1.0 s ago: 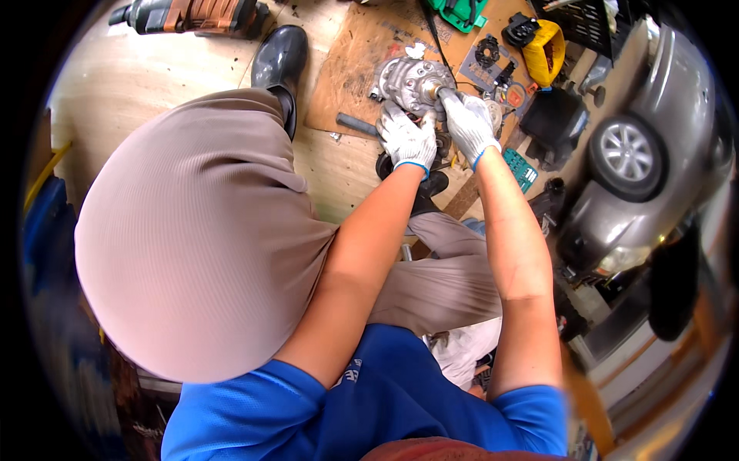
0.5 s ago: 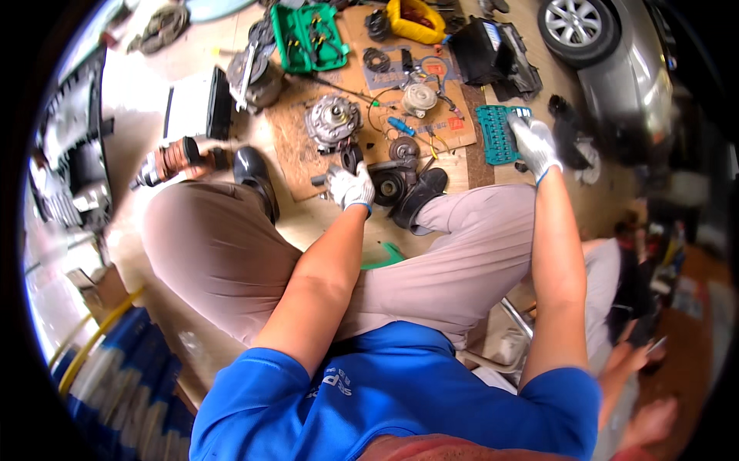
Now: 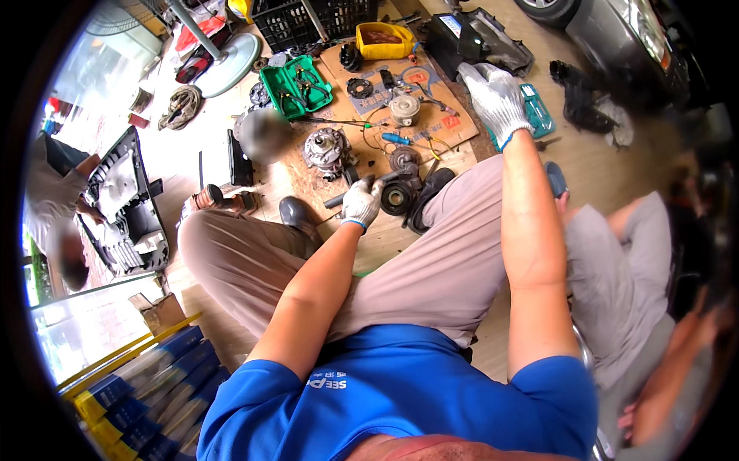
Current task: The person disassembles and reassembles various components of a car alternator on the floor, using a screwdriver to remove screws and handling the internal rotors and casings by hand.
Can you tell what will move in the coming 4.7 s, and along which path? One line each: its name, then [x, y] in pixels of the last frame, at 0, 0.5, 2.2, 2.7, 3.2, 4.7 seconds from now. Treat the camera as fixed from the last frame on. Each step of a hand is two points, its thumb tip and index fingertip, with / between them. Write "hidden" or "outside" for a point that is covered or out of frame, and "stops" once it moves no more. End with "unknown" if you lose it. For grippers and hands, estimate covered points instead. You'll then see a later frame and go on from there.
left hand: [378, 181]/[372, 178] [401, 136]/[385, 133] [342, 90]/[331, 76] [344, 79]/[333, 68] [342, 81]/[339, 78] [318, 138]/[315, 138]
right hand: [461, 64]/[466, 75] [477, 65]/[480, 54] [420, 22]/[426, 22] unknown

